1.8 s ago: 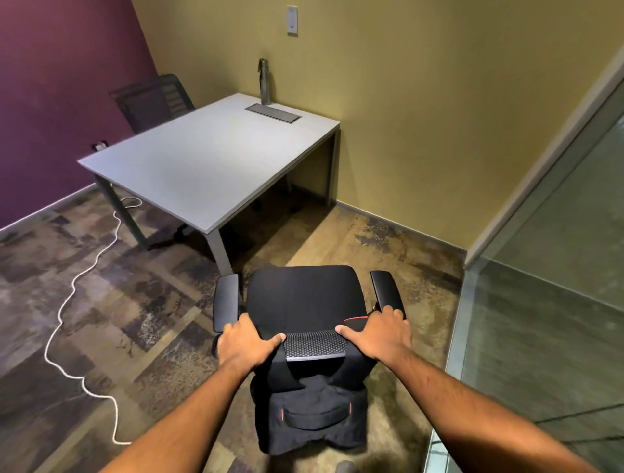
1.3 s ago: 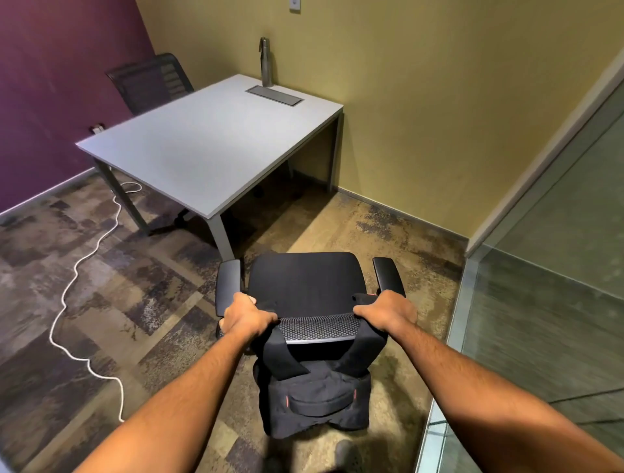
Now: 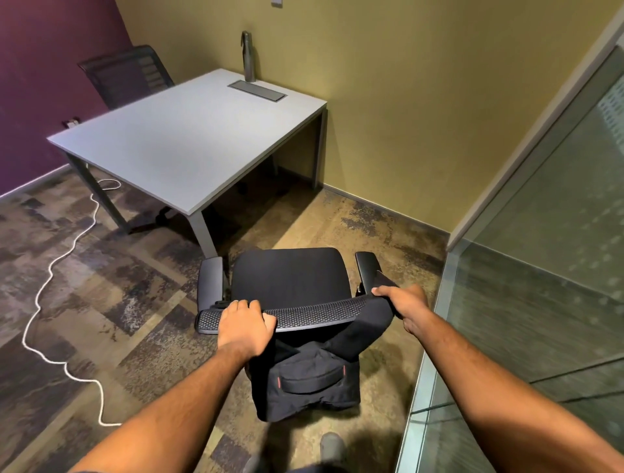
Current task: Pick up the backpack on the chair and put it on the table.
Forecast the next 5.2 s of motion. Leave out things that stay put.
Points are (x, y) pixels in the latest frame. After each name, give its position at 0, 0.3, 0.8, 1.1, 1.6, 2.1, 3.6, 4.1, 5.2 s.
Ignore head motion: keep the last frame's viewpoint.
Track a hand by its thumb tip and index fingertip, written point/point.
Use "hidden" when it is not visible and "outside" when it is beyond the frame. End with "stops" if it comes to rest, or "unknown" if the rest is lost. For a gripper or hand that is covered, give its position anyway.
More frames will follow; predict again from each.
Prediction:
black Lenovo backpack: (307, 376) (306, 379) (284, 403) (287, 406) (278, 391) (271, 392) (296, 411) (329, 408) (462, 307)
left hand: (266, 314)/(255, 315) (267, 315)/(256, 317) (267, 320)/(257, 318) (266, 321)/(257, 319) (266, 322)/(257, 318) (264, 314)/(259, 305) (279, 397)/(283, 362) (332, 389)/(322, 377) (451, 285)/(439, 279)
right hand: (371, 292)/(386, 297) (388, 309)/(391, 314) (373, 338)/(371, 333) (347, 363)/(352, 364) (287, 398)/(288, 385) (278, 383)/(286, 390) (292, 385)/(308, 393) (333, 391)/(351, 387) (479, 280)/(469, 277)

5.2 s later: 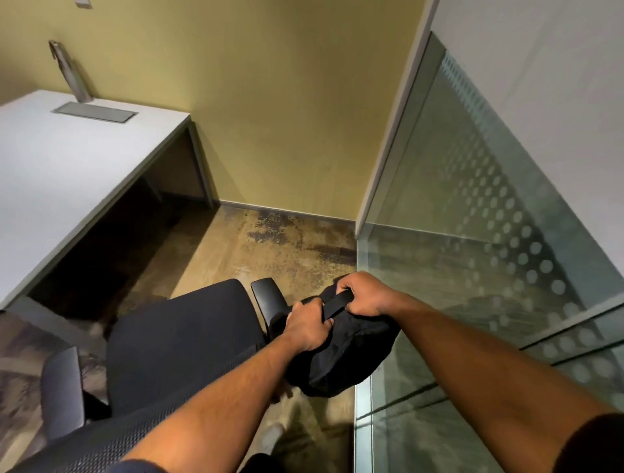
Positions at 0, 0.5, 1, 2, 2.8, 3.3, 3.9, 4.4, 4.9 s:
black Lenovo backpack: (343, 343) (328, 266) (305, 194) (268, 123) (213, 59) (181, 25) (118, 19) (111, 27) (117, 32)
left hand: (331, 317)/(320, 312) (334, 251)/(326, 244) (308, 185)/(301, 181) (252, 124)/(247, 124) (193, 63)/(190, 61) (147, 13)/(144, 14) outside/(93, 3) (96, 6)/(94, 9) (103, 4)/(103, 8)
right hand: (356, 305)/(345, 305) (349, 231)/(343, 233) (329, 174)/(320, 170) (264, 115)/(259, 116) (202, 54)/(201, 55) (159, 9)/(159, 7) outside (95, 3)/(103, 6) (107, 4)/(112, 11)

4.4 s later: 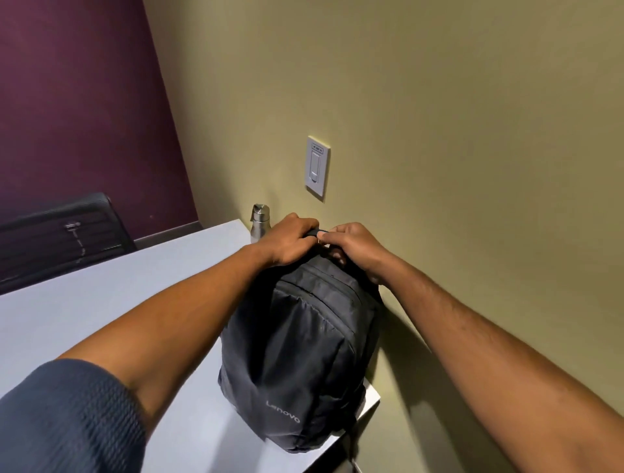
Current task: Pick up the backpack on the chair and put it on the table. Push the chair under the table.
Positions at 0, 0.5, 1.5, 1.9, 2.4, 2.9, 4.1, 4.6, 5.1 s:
black Lenovo backpack: (297, 346) (307, 337) (314, 322) (320, 314) (318, 314) (318, 318) (319, 305) stops
left hand: (317, 237)/(308, 243) (338, 223)/(334, 224) (267, 317)/(252, 329) (277, 306)/(261, 318) (278, 304)/(261, 311) (309, 319)/(280, 290) outside unknown
right hand: (316, 236)/(327, 248) (346, 223)/(347, 233) (348, 253)/(359, 236) (354, 255)/(363, 232) (352, 261)/(370, 237) (363, 297)/(382, 267) outside unknown

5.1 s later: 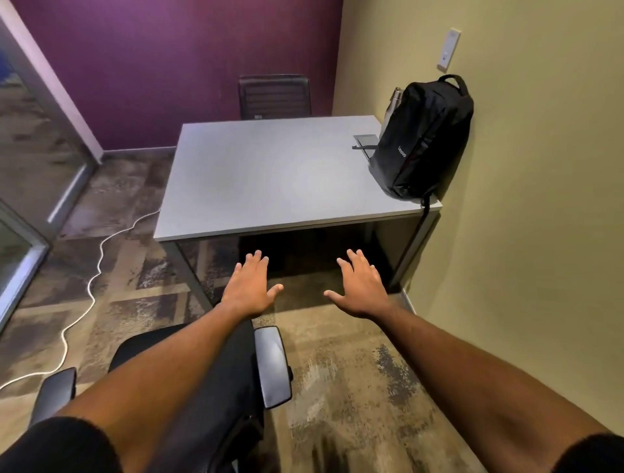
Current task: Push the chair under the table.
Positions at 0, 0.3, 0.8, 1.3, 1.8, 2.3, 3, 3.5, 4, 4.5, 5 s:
black mesh-back office chair with armrests: (195, 414) (195, 414) (195, 414) (195, 414) (195, 414) (182, 424) (166, 425) (139, 409) (139, 408) (151, 419) (177, 445)
left hand: (281, 284)/(265, 254) (232, 311)/(218, 280) (137, 374)/(134, 336) (100, 399)/(99, 362) (44, 443)/(69, 394) outside outside outside outside outside outside
right hand: (326, 290)/(342, 257) (285, 314)/(306, 278) (209, 372)/(237, 337) (174, 401)/(207, 369) (125, 452)/(161, 423) outside outside outside outside outside outside

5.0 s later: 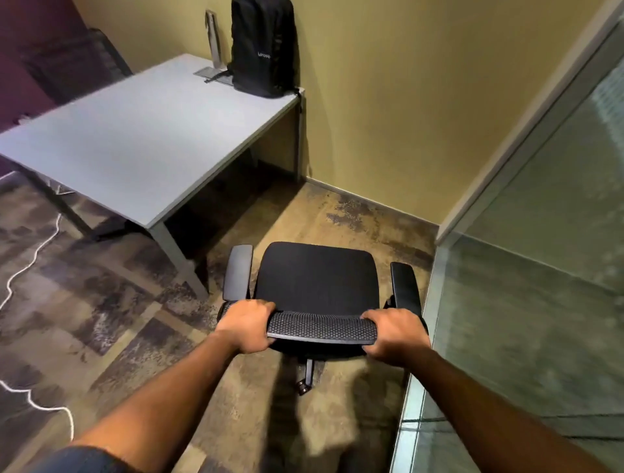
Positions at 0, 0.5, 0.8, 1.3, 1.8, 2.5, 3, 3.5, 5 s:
black mesh-back office chair with armrests: (318, 304) (328, 283) (332, 263) (328, 231) (317, 201) (307, 176) (289, 163) (273, 156) (265, 157)
left hand: (276, 335)/(273, 318) (306, 308)/(298, 297) (327, 283)/(317, 276) (340, 239)/(327, 235) (340, 197)/(328, 197) (337, 157)/(325, 157) (313, 137)/(301, 138) (286, 126)/(274, 126) (272, 128)/(263, 129)
right hand: (361, 342)/(361, 318) (382, 299)/(379, 281) (396, 266)/(385, 252) (393, 213)/(381, 205) (380, 165)/(362, 162) (359, 126)/(342, 127) (333, 111)/(318, 112) (308, 101)/(298, 103) (297, 103)/(287, 104)

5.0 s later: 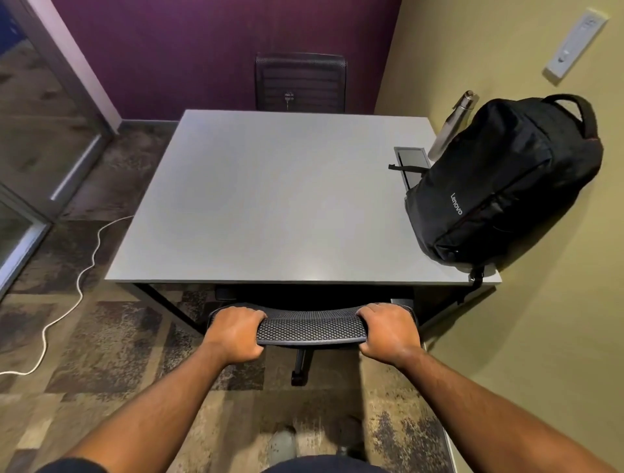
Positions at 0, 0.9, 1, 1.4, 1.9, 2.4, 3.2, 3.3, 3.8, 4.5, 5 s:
black mesh-back office chair with armrests: (312, 318) (316, 313) (315, 310) (303, 299) (305, 299) (305, 320) (318, 376) (319, 370) (307, 332) (293, 326) (306, 341)
left hand: (262, 342)/(267, 324) (270, 340)/(268, 325) (267, 333)/(265, 321) (256, 312)/(259, 301) (258, 313)/(261, 297) (253, 339)/(251, 325) (272, 425)/(262, 406) (273, 418)/(263, 399) (257, 359)/(252, 346) (239, 346)/(239, 332) (251, 366)/(249, 352)
right hand: (361, 342)/(359, 320) (366, 329)/(362, 306) (365, 324)/(362, 303) (348, 314)/(350, 295) (349, 315)/(352, 296) (352, 342)/(350, 317) (387, 401)/(372, 368) (389, 394)/(374, 362) (361, 351)/(354, 323) (341, 352)/(342, 328) (360, 370)/(363, 348)

